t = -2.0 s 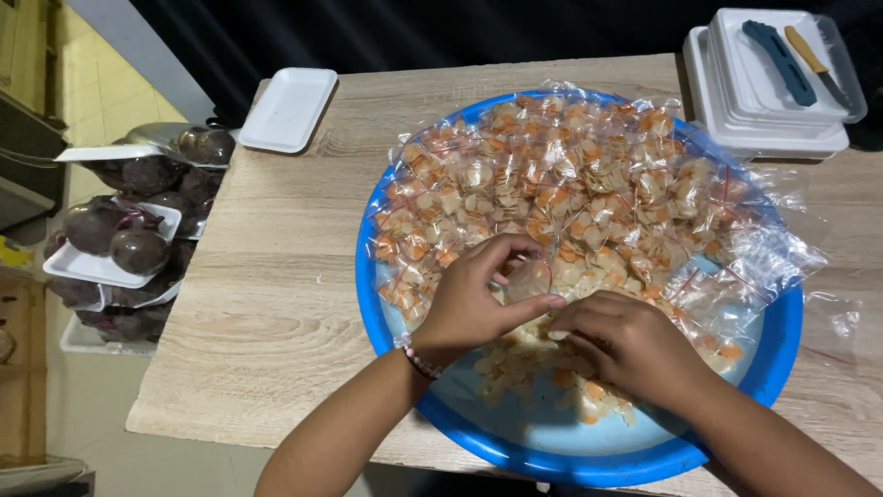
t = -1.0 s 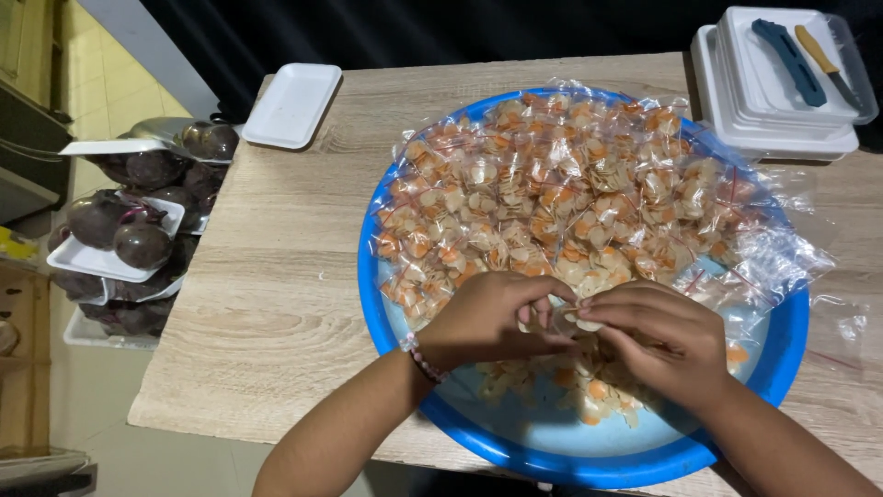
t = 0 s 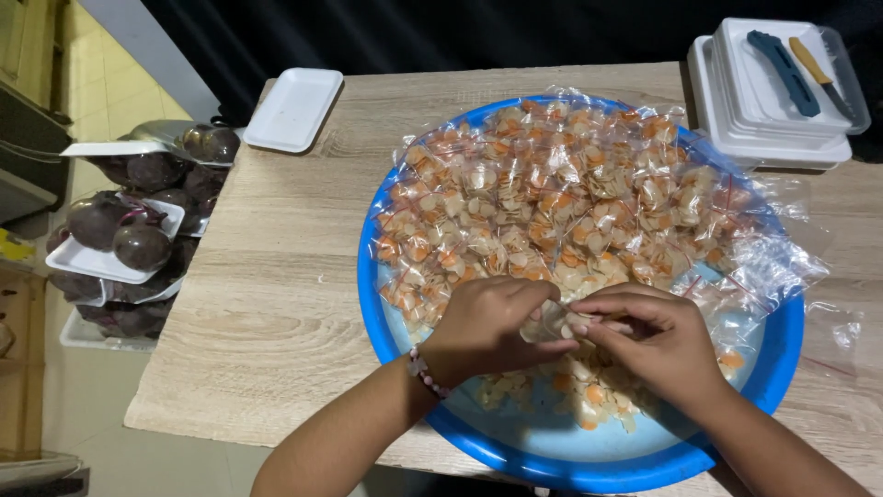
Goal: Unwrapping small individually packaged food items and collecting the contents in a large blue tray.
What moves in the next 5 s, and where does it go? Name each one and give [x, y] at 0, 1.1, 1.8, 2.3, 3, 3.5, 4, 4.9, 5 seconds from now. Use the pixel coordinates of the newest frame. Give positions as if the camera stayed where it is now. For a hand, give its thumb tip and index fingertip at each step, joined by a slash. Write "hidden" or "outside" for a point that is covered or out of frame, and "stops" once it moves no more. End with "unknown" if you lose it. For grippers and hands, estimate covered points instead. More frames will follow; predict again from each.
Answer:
small clear plastic bag of chips: [546, 323] [543, 330] [553, 330] [538, 305] [536, 303] [553, 331] [555, 332] [551, 328] [551, 325]
left hand: [577, 344]/[557, 311] [569, 352]/[563, 310] [581, 366]/[574, 301] [573, 343]/[564, 287] [566, 327]/[565, 285] [572, 359]/[585, 314] [577, 358]/[592, 314] [578, 358]/[583, 311] [574, 356]/[582, 311]
right hand: [579, 331]/[576, 308] [578, 340]/[566, 326] [583, 330]/[579, 276] [592, 342]/[581, 312] [580, 328]/[570, 313] [595, 328]/[599, 313] [593, 334]/[594, 321] [583, 328]/[572, 316] [585, 324]/[578, 319]

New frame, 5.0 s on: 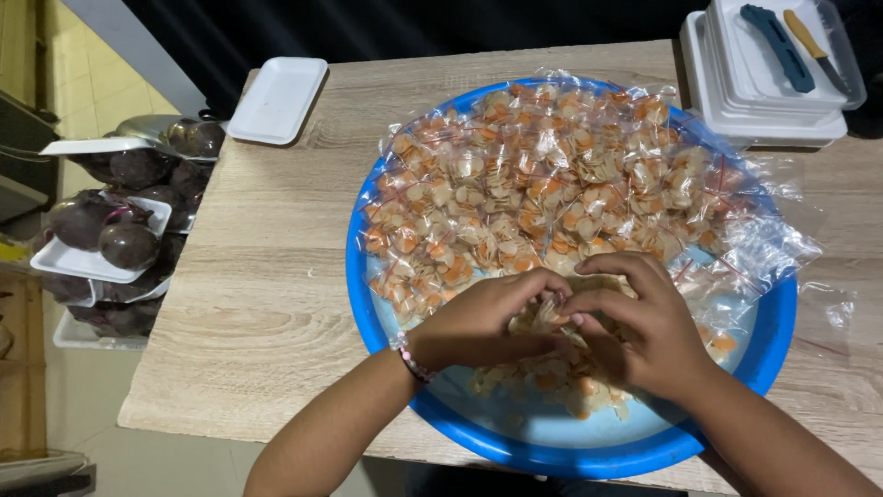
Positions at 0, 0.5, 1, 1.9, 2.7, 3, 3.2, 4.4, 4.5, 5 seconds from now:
small clear plastic bag of chips: [539, 315] [544, 320] [519, 275] [524, 285] [542, 300] [540, 306] [539, 306] [534, 314] stops
left hand: [563, 346]/[570, 299] [568, 350]/[574, 301] [546, 301]/[539, 257] [548, 308]/[547, 259] [560, 324]/[562, 282] [563, 332]/[562, 288] [563, 333]/[562, 291] [558, 343]/[555, 297] stops
right hand: [574, 313]/[567, 308] [582, 312]/[573, 311] [560, 328]/[546, 291] [558, 333]/[553, 325] [588, 293]/[582, 270] [584, 305]/[571, 283] [583, 308]/[567, 286] [579, 325]/[555, 299] [577, 325]/[554, 301] [574, 323]/[553, 307]

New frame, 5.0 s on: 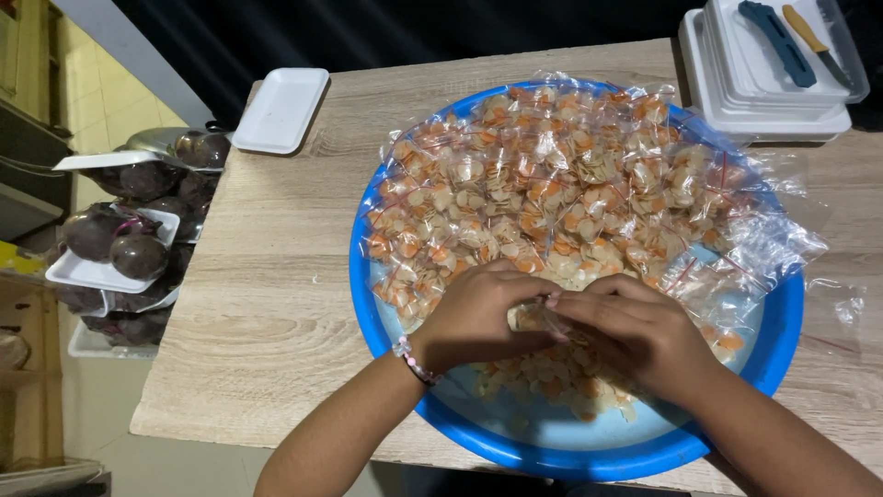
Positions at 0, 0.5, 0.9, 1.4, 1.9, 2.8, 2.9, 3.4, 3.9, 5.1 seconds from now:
small clear plastic bag of chips: [535, 318] [538, 321] [539, 322] [547, 298] [532, 284] [531, 283] [531, 283] [539, 293] [538, 315] [520, 282]
left hand: [556, 345]/[559, 296] [561, 346]/[567, 300] [560, 348]/[566, 301] [559, 327]/[564, 271] [557, 311]/[559, 249] [556, 307]/[551, 251] [557, 308]/[552, 251] [554, 321]/[554, 267] [563, 337]/[567, 275] [550, 298]/[540, 258]
right hand: [576, 325]/[553, 309] [573, 322]/[562, 309] [573, 330]/[560, 320] [590, 302]/[582, 284] [571, 344]/[563, 316] [567, 357]/[566, 351] [572, 359]/[565, 351] [598, 289]/[594, 275] [572, 313]/[568, 299] [560, 366]/[539, 355]

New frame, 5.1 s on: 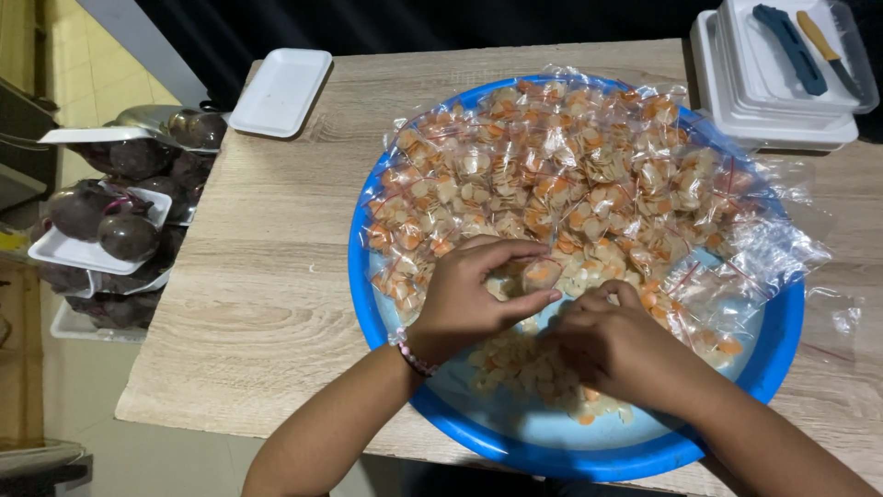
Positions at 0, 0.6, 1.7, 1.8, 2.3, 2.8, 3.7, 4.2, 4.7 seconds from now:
small clear plastic bag of chips: [527, 277] [529, 281] [547, 315] [545, 315] [545, 314] [542, 313] [539, 310] [545, 294] [525, 255]
left hand: [557, 294]/[548, 253] [557, 298]/[548, 258] [563, 341]/[573, 302] [561, 340]/[570, 301] [558, 342]/[570, 305] [559, 341]/[565, 304] [556, 332]/[565, 289] [554, 318]/[563, 282] [532, 280]/[536, 251]
right hand: [560, 363]/[539, 352] [549, 383]/[540, 380] [585, 318]/[584, 288] [586, 315]/[582, 286] [581, 315]/[569, 300] [588, 308]/[566, 308] [570, 321]/[562, 315] [583, 311]/[567, 295] [575, 325]/[561, 302]

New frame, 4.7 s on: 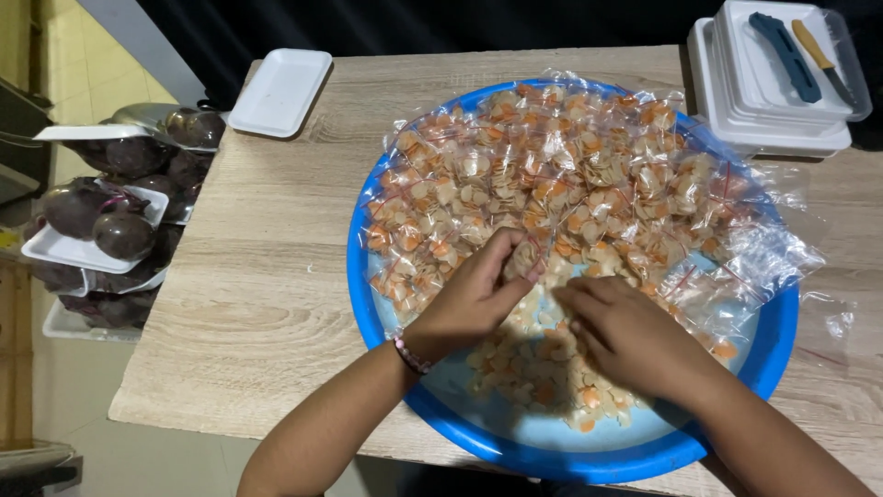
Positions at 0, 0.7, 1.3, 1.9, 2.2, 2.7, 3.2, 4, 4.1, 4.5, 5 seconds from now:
small clear plastic bag of chips: [526, 258] [523, 260] [525, 262] [528, 266] [532, 278] [534, 305] [538, 307] [529, 277] stops
left hand: [533, 284]/[537, 255] [547, 280]/[545, 250] [545, 276]/[543, 246] [550, 285]/[547, 251] [559, 298]/[554, 262] [562, 331]/[565, 289] [561, 334]/[567, 290] [556, 300]/[543, 261] stops
right hand: [574, 328]/[560, 306] [580, 339]/[551, 309] [593, 326]/[561, 310] [565, 345]/[547, 334] [582, 314]/[581, 291] [574, 314]/[565, 301] [576, 312]/[573, 288] [590, 312]/[573, 303] [581, 322]/[561, 299] [584, 345]/[563, 321] [587, 348]/[574, 323]

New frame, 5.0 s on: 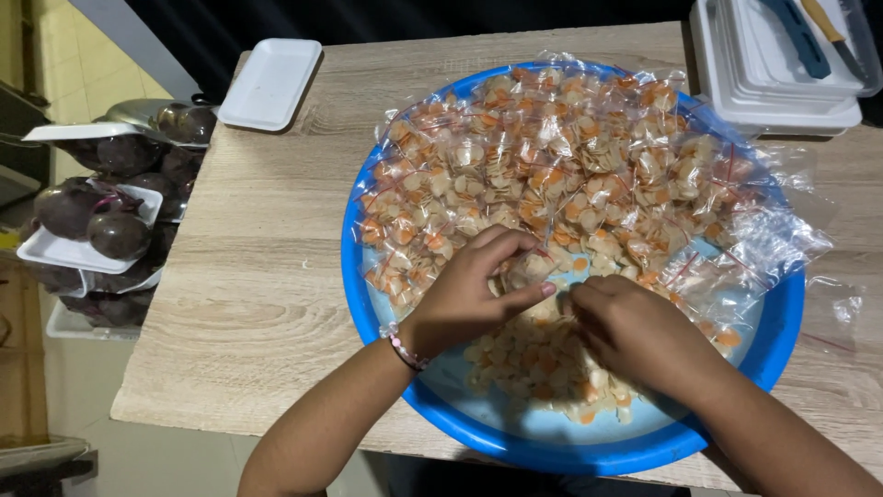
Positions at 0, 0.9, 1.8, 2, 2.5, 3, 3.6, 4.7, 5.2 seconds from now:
small clear plastic bag of chips: [526, 269] [534, 304] [545, 298] [546, 304] [540, 300] [562, 313] [673, 228] hidden hidden
left hand: [550, 292]/[541, 254] [556, 329]/[554, 297] [564, 325]/[563, 284] [566, 327]/[550, 299] [562, 324]/[547, 286] [570, 337]/[556, 296] [577, 333]/[566, 241] [569, 333]/[579, 289] [568, 330]/[577, 311]
right hand: [586, 338]/[573, 314] [574, 303]/[568, 294] [582, 311]/[566, 305] [581, 334]/[561, 309] [568, 352]/[552, 311] [560, 344]/[549, 295] [709, 225]/[725, 174] [679, 239]/[689, 230] [675, 235]/[684, 230]

